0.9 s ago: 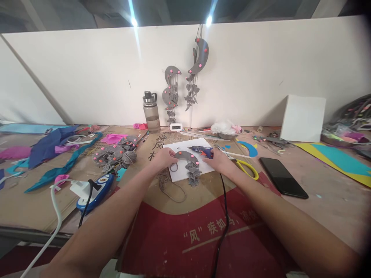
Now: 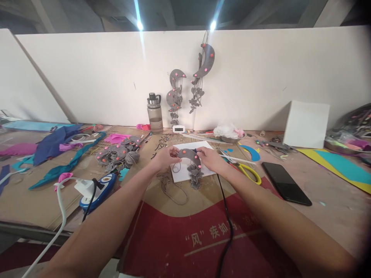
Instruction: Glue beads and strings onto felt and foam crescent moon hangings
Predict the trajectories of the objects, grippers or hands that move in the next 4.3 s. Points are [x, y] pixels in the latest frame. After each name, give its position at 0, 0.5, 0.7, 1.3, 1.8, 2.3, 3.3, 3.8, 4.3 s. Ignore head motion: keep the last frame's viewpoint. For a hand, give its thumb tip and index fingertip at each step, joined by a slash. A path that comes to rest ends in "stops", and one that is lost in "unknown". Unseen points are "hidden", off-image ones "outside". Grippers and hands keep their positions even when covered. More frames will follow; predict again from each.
grey felt crescent moon hanging with pink beads: [193, 156] [196, 155] [196, 151] [196, 148] [197, 143] [197, 124] [211, 30] [215, 29] [218, 29]
left hand: [182, 161]/[179, 154] [186, 160]/[183, 151] [186, 158]/[184, 150] [178, 141]/[183, 147] [183, 148]/[180, 152] [174, 139]/[173, 136] [179, 150]/[180, 149] [182, 152]/[182, 151] [184, 154]/[184, 153]
right hand: [199, 153]/[195, 152] [199, 152]/[198, 155] [199, 149]/[201, 153] [198, 146]/[202, 151] [201, 142]/[205, 147] [202, 122]/[204, 130] [220, 24]/[219, 30] unknown

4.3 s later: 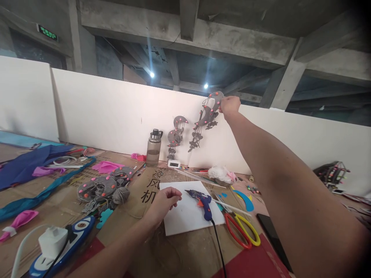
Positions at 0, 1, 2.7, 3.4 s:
grey felt crescent moon hanging with pink beads: [217, 100] [215, 110] [208, 118] [208, 118]
left hand: [181, 198]/[181, 196] [182, 199]/[181, 198] [178, 196]/[177, 194] [167, 189]/[168, 188]
right hand: [221, 99]/[219, 101] [215, 116]/[217, 112] [209, 132]/[210, 134] [221, 189]/[220, 186]

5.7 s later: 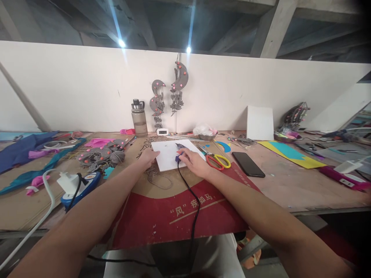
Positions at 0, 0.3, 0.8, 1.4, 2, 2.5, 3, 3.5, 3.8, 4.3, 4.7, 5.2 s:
white work board: [174, 154] [174, 155] [178, 155] [183, 155] stops
turquoise foam flower: [207, 145] [207, 145] hidden hidden hidden [210, 144] [200, 151] stops
yellow-handled scissors: [219, 160] [219, 160] [219, 160] [219, 160] [219, 160] [219, 160] [219, 160] [219, 160] [219, 160] [219, 160] [219, 160] [220, 150]
red-handled scissors: [213, 162] [213, 162] [213, 162] [213, 162] [213, 162] [213, 162] [213, 162] [213, 162] [213, 162] [213, 162] [213, 162] [215, 151]
left hand: [165, 152]/[163, 151] [161, 151]/[159, 152] [160, 153]/[160, 154] [158, 152]/[155, 156] [160, 151]/[158, 153] stops
right hand: [182, 156]/[179, 152] [209, 146]/[209, 147] [217, 155]/[215, 149] [202, 153]/[201, 151] [208, 149]/[208, 152] [215, 145]/[212, 144] [210, 147]/[206, 147] [204, 146]/[203, 146] [200, 148]/[201, 145] [209, 142]/[207, 141] [204, 144]/[202, 144] [214, 147]/[215, 148]

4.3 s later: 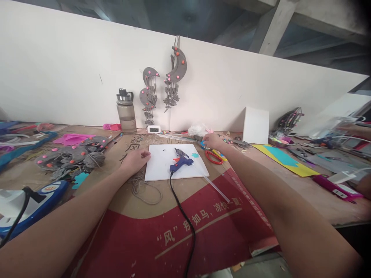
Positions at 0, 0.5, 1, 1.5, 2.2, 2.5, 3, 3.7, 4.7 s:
yellow-handled scissors: [217, 154] [217, 154] [218, 155] [218, 154] [227, 162] stops
red-handled scissors: [212, 157] [212, 157] [213, 157] [214, 157] [222, 165] stops
right hand: [205, 144]/[203, 143] [200, 146]/[197, 146] [210, 150]/[211, 150] [215, 154]/[213, 156] [215, 149]/[212, 149] [211, 151]/[208, 151] [200, 148]/[201, 145] [207, 159]/[207, 160] [204, 156]/[205, 159]

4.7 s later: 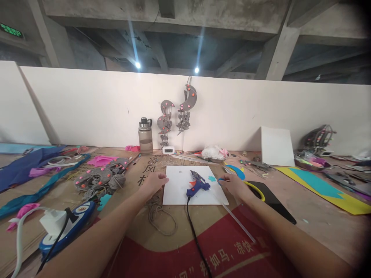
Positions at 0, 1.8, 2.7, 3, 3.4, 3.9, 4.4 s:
right hand: [219, 181]/[220, 185] [187, 106]/[189, 108] [199, 96]/[195, 105] [200, 92]/[191, 103] [199, 90]/[190, 102] [198, 95]/[193, 106] [208, 147]/[209, 147]

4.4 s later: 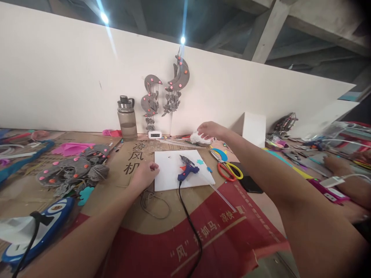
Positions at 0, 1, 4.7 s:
small blue foam cutout: hidden [214, 160] [143, 162]
left hand: [157, 170]/[158, 169] [136, 146]/[134, 145] [147, 163]/[141, 165]
right hand: [198, 132]/[199, 133] [213, 160]/[214, 160] unknown

